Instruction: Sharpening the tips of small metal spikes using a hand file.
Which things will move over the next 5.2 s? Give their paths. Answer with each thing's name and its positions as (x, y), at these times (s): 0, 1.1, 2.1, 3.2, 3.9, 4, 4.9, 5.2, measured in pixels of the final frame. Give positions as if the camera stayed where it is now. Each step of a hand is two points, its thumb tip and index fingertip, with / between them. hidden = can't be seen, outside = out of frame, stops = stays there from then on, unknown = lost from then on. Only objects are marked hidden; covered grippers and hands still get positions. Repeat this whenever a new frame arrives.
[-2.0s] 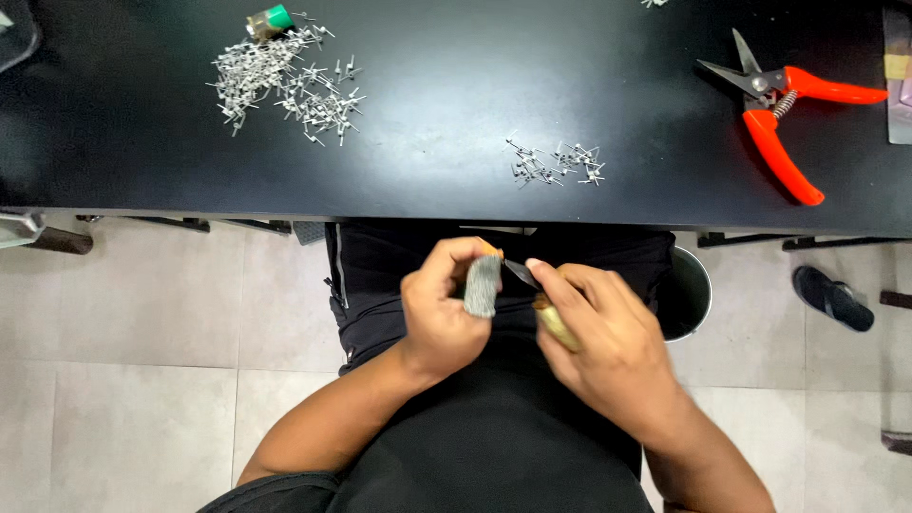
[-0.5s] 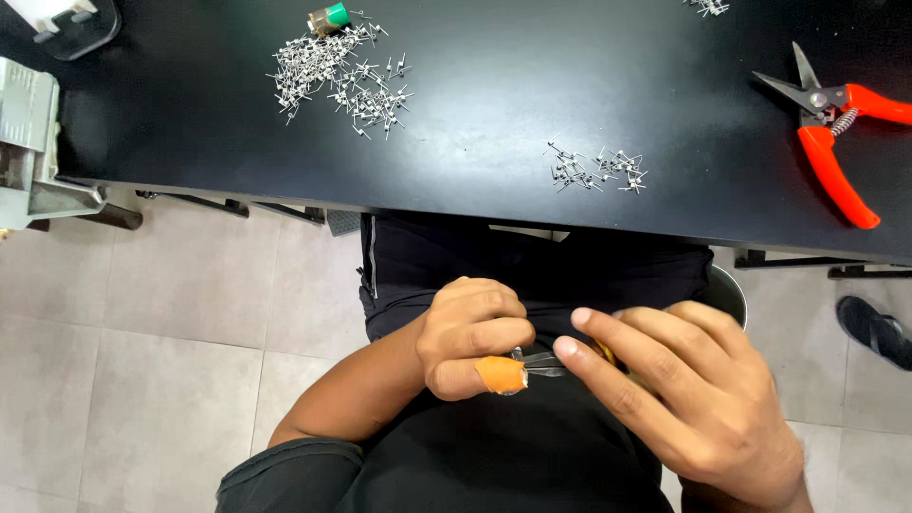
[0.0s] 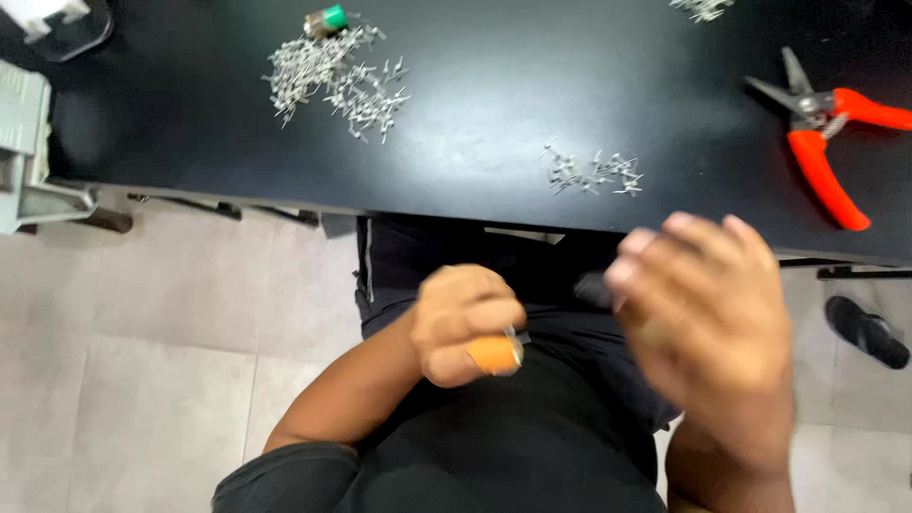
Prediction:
pliers with yellow padded handle: (644, 322) (731, 150) (591, 309) (591, 315) (585, 315) (584, 313) (594, 314) (595, 316)
left hand: (507, 352)/(497, 349) (551, 256)/(572, 246) (547, 256)/(557, 231) (528, 257)/(551, 240) (541, 261)/(557, 241) (537, 261)/(555, 244) (532, 268)/(536, 244) (531, 271)/(545, 256)
right hand: (621, 298)/(614, 276) (645, 174)/(692, 118) (565, 314)/(576, 260) (566, 319)/(572, 266) (562, 318)/(568, 265) (558, 317)/(565, 264) (573, 326)/(577, 269) (571, 328)/(575, 271)

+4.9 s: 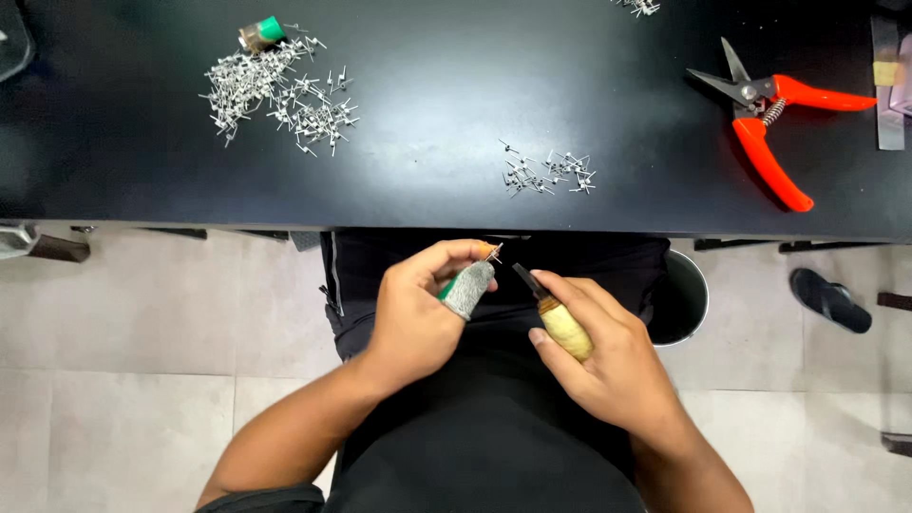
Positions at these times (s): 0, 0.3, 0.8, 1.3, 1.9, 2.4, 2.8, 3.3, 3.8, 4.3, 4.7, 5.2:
pliers with yellow padded handle: (557, 319) (558, 321) (550, 325) (544, 325) (582, 358) (573, 363) (575, 362) (588, 148) (606, 114) (625, 275) (557, 310) (549, 319)
small green-handled tool: (449, 289) hidden hidden hidden hidden hidden hidden (296, 169) (403, 234) (434, 258) (455, 275) (459, 282)
small metal spike: (496, 254) (505, 260) (494, 268) (498, 267) (494, 378) (492, 380) (492, 378) hidden hidden hidden hidden hidden
left hand: (491, 278)/(494, 253) (488, 283)/(501, 267) (501, 284)/(488, 260) (495, 270)/(494, 266) (479, 380)/(473, 379) (478, 382)/(475, 382) (478, 383)/(480, 375) (332, 133)/(295, 99) (427, 211)/(437, 187) (517, 283)/(555, 270) (493, 269)/(504, 238) (500, 277)/(507, 248)
right hand: (537, 332)/(537, 275) (535, 335)/(535, 277) (532, 334)/(525, 281) (532, 330)/(527, 279) (575, 359)/(545, 356) (563, 366)/(535, 356) (572, 368)/(540, 355) (555, 173)/(565, 123) (548, 125)/(572, 91) (560, 265)/(588, 242) (531, 324)/(538, 256) (523, 326)/(526, 270)

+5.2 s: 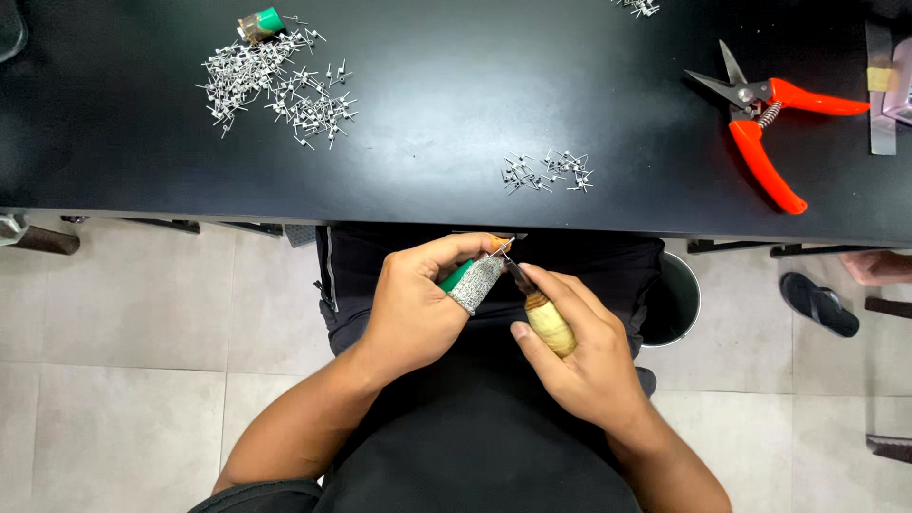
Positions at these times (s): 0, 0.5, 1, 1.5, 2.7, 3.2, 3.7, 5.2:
pliers with yellow padded handle: (544, 315) (542, 312) (539, 319) (539, 317) (543, 317) (541, 321) (558, 329) (685, 162)
small green-handled tool: (456, 276) hidden hidden hidden hidden (473, 303) hidden (498, 296)
left hand: (497, 273)/(504, 244) (461, 251)/(497, 231) (472, 260)/(498, 244) (494, 269)/(509, 247) (470, 274)/(491, 262) (482, 270)/(491, 264) (469, 325)/(485, 308) (502, 278)/(549, 246)
right hand: (519, 322)/(523, 266) (522, 323)/(522, 270) (516, 328)/(516, 274) (516, 324)/(518, 269) (520, 330)/(519, 274) (521, 331)/(517, 278) (548, 325)/(533, 287) (727, 141)/(731, 89)

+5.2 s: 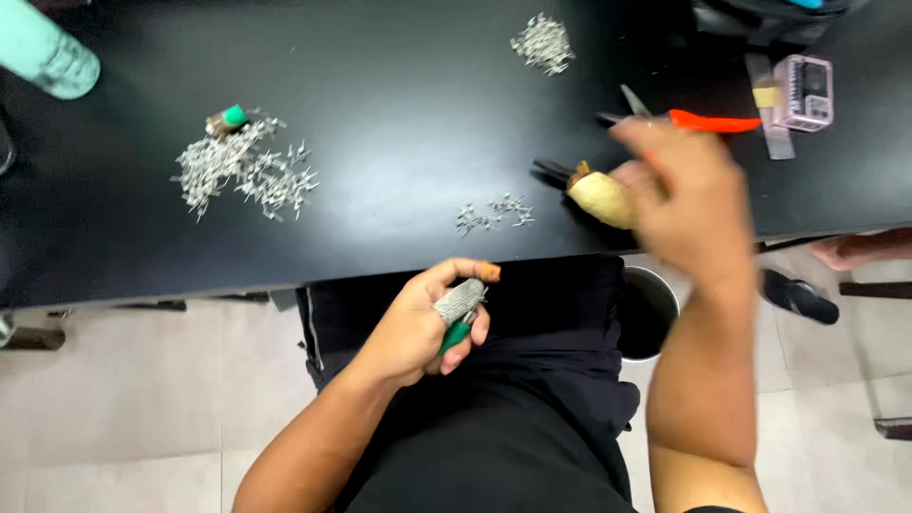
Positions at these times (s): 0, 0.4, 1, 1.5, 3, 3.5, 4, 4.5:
pliers with yellow padded handle: (598, 192) (598, 192) (598, 192) (598, 192) (576, 214) (558, 166) (527, 187) (585, 276)
red-handled snips: (670, 125) (670, 124) (502, 310) (500, 315) (651, 135) stops
small green-handled tool: (457, 332) (459, 300) (463, 312) (464, 311) (305, 242) (315, 238) (348, 254) hidden
small metal spike: hidden hidden hidden hidden (324, 200) (329, 195) (363, 221) (513, 300)
left hand: (459, 315)/(497, 280) (476, 260)/(488, 252) (471, 254)/(471, 261) (470, 255)/(468, 262) (331, 216)/(317, 192) (335, 221)/(326, 191) (375, 232)/(365, 208) (482, 316)/(502, 300)
right hand: (627, 172)/(619, 131) (662, 150)/(678, 93) (496, 346)/(510, 266) (494, 347)/(510, 269) (545, 237)/(551, 189) (531, 197)/(528, 151) (519, 212)/(509, 182) (533, 302)/(557, 259)

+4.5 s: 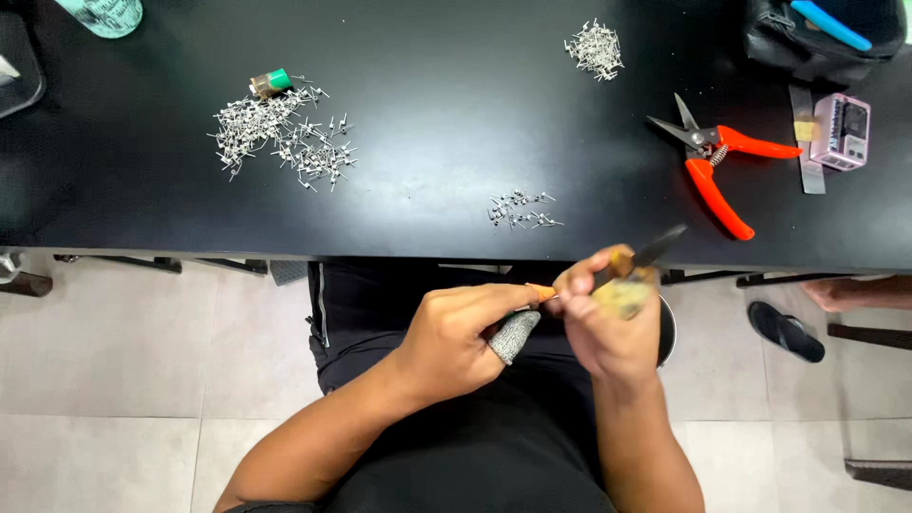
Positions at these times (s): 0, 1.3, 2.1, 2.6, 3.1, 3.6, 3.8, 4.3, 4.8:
pliers with yellow padded handle: (624, 282) (535, 337) (532, 341) (534, 340) (534, 341) (528, 344) (531, 348) (540, 340) (534, 344)
small green-handled tool: hidden (452, 302) (443, 302) (449, 297) (451, 299) (448, 300) (450, 307) (453, 314) (456, 322)
small metal spike: (551, 296) (497, 277) (493, 279) (498, 277) (500, 283) (497, 281) (497, 290) (493, 278) (482, 293)
left hand: (522, 309)/(548, 295) (496, 298)/(506, 273) (480, 295)/(495, 278) (469, 301)/(501, 277) (470, 307)/(503, 286) (459, 309)/(499, 290) (474, 309)/(500, 293) (478, 295)/(486, 283) (485, 305)/(474, 278)
right hand: (568, 302)/(597, 261) (512, 343)/(515, 294) (512, 347)/(514, 297) (511, 351)/(515, 300) (511, 353)/(514, 301) (509, 359)/(508, 303) (509, 359)/(508, 308) (519, 355)/(517, 299) (516, 355)/(510, 305)

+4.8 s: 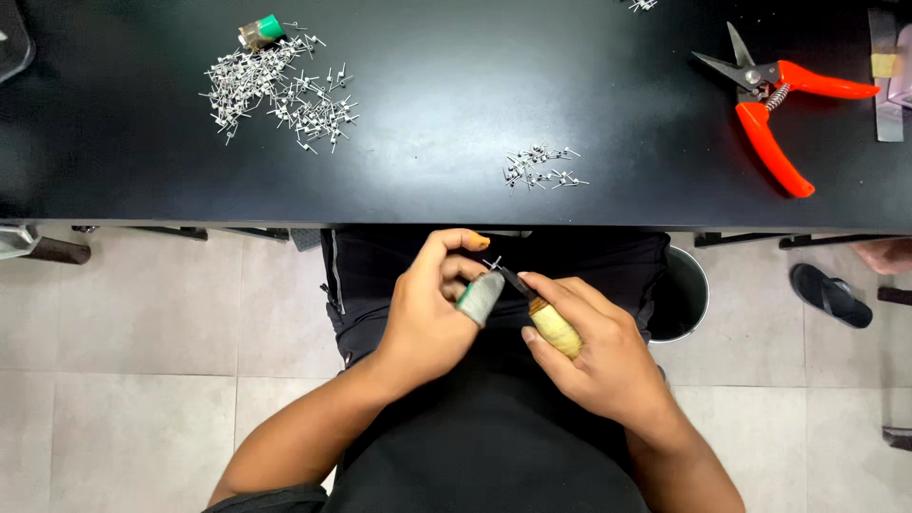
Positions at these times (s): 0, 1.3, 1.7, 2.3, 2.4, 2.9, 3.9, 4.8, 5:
pliers with yellow padded handle: (549, 319) (565, 348) (604, 275) (676, 151) (676, 151) (676, 151) (676, 151) (676, 151) (649, 152)
red-handled snips: (765, 91) (765, 91) (765, 91) (770, 88) (771, 87) (658, 284) (552, 289) (748, 60) (741, 56)
small green-handled tool: (465, 295) hidden hidden (502, 278) (504, 273) (513, 273) (520, 278) (270, 138) (283, 142)
small metal spike: (493, 264) (474, 380) (472, 352) hidden hidden hidden hidden hidden hidden
left hand: (495, 277)/(484, 247) (459, 380)/(454, 381) (472, 352)/(469, 346) (524, 238)/(541, 239) (526, 220)/(541, 224) (521, 205)/(521, 217) (537, 222)/(530, 231) (314, 104)/(287, 101) (311, 106)/(311, 106)
right hand: (529, 330)/(522, 277) (550, 347)/(519, 351) (597, 276)/(579, 249) (751, 135)/(783, 65) (746, 138)/(783, 63) (635, 315)/(652, 237) (537, 315)/(567, 246) (744, 86)/(736, 36) (629, 179)/(636, 120)

